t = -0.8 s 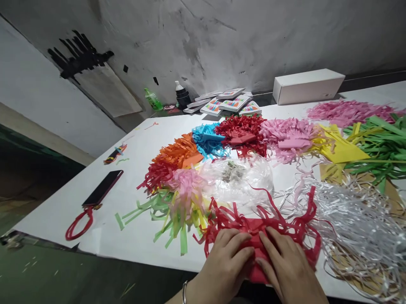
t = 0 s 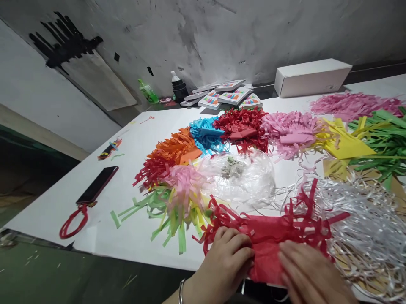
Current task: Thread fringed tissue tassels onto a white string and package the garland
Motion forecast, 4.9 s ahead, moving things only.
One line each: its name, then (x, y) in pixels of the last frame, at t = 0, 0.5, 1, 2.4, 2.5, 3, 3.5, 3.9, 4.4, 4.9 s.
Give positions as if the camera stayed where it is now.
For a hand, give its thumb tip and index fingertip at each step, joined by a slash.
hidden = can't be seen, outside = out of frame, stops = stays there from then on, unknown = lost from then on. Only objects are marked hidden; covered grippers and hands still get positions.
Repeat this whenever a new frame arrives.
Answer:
red fringed tissue tassel: (266, 243) (263, 240) (257, 239) (262, 236) (263, 237) (267, 238) (266, 236) (264, 235) (265, 236) (258, 231)
left hand: (253, 258)/(257, 256) (245, 246)/(253, 241) (217, 223)/(222, 219) (256, 255)/(257, 234) (260, 258)/(265, 246) (250, 250)/(261, 236) (248, 239)/(261, 237) (259, 252)/(261, 237) (258, 252)/(260, 237) (254, 246)/(257, 239)
right hand: (290, 272)/(277, 257) (279, 270)/(268, 262) (280, 271)/(268, 262) (277, 249)/(271, 246) (279, 245)/(276, 245) (284, 234)/(285, 240) (283, 226)/(284, 234) (281, 223)/(283, 230) (308, 216)/(315, 202) (269, 253)/(259, 241)

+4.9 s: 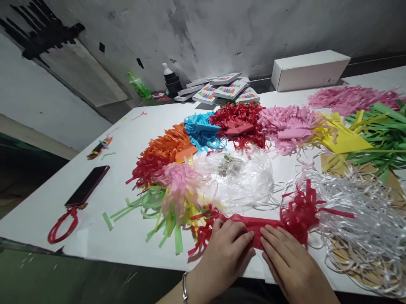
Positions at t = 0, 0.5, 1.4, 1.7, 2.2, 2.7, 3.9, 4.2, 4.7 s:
red fringed tissue tassel: (256, 230) (256, 233) (256, 236) (257, 236) (252, 238) (253, 239) (247, 237) (245, 237) (251, 241)
left hand: (252, 245)/(255, 237) (249, 244)/(256, 243) (243, 227)/(238, 238) (243, 227)/(239, 236) (248, 239)/(250, 242) (240, 238)/(242, 247) (244, 237)/(247, 243) (242, 236)/(244, 242) (239, 239)/(240, 247)
right hand: (267, 252)/(257, 239) (265, 251)/(254, 240) (273, 228)/(274, 239) (274, 226)/(276, 229) (260, 242)/(253, 246) (273, 239)/(266, 241) (255, 237)/(250, 243) (256, 237)/(249, 246) (277, 242)/(267, 242)

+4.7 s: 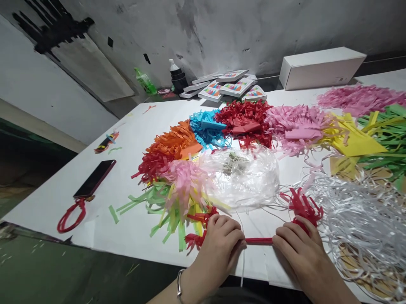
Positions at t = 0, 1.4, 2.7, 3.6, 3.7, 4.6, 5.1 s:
red fringed tissue tassel: (256, 241) (260, 246) (264, 243) (261, 244) (262, 244) (266, 240) (271, 270)
left hand: (244, 239)/(244, 247) (245, 242)/(248, 250) (255, 242)/(247, 249) (254, 238)/(256, 245) (250, 239)/(255, 243) (262, 247)/(259, 249) (278, 276)/(269, 282)
right hand: (283, 245)/(272, 244) (281, 245)/(277, 249) (280, 249)/(271, 251) (273, 245)/(266, 250) (276, 244)/(267, 247) (271, 246)/(264, 248) (292, 285)/(273, 268)

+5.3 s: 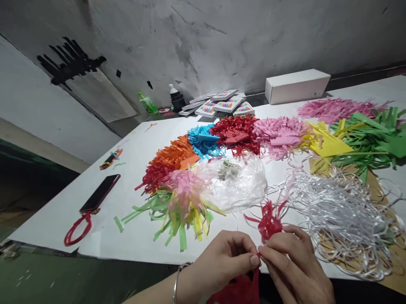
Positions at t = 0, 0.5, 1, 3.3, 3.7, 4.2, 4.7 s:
red fringed tissue tassel: (259, 255) (264, 261) (259, 266) (256, 257) (255, 267) (260, 282) (258, 290)
left hand: (265, 260)/(256, 266) (265, 270)/(272, 287) outside (245, 219)/(249, 218) (252, 239)/(253, 239) (248, 257)/(253, 255) (249, 268)/(255, 264)
right hand: (274, 254)/(262, 254) (283, 273)/(268, 268) (286, 281)/(272, 274) (264, 241)/(261, 254) (260, 251)/(260, 267) unknown

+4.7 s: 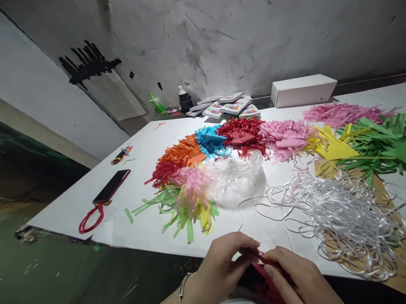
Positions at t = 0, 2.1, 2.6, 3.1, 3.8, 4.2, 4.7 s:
red fringed tissue tassel: (263, 279) (166, 176) stops
folded stack of blue fringed tissue: (212, 140) (206, 133) (167, 106) (208, 150) (218, 163) (216, 169) (219, 171)
left hand: (254, 258)/(261, 254) (214, 130)/(213, 125) (155, 85)/(163, 96) (190, 136)/(198, 143) (205, 160)/(213, 159) (209, 163)/(214, 162) (213, 169)/(215, 164)
right hand: (265, 264)/(261, 269) (237, 165)/(231, 162) (244, 173)/(234, 172) unknown

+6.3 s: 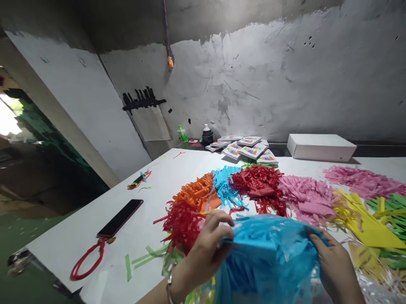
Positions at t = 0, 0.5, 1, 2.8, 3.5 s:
folded stack of blue fringed tissue: (249, 258) (221, 163) (227, 178) stops
single blue fringed tissue sheet: (295, 245) (292, 252) (283, 261) outside outside
left hand: (233, 240)/(234, 242) (211, 145)/(210, 144) (274, 260)/(280, 236) outside outside
right hand: (304, 233)/(303, 229) (322, 248)/(320, 247) (295, 266)/(286, 256) outside outside

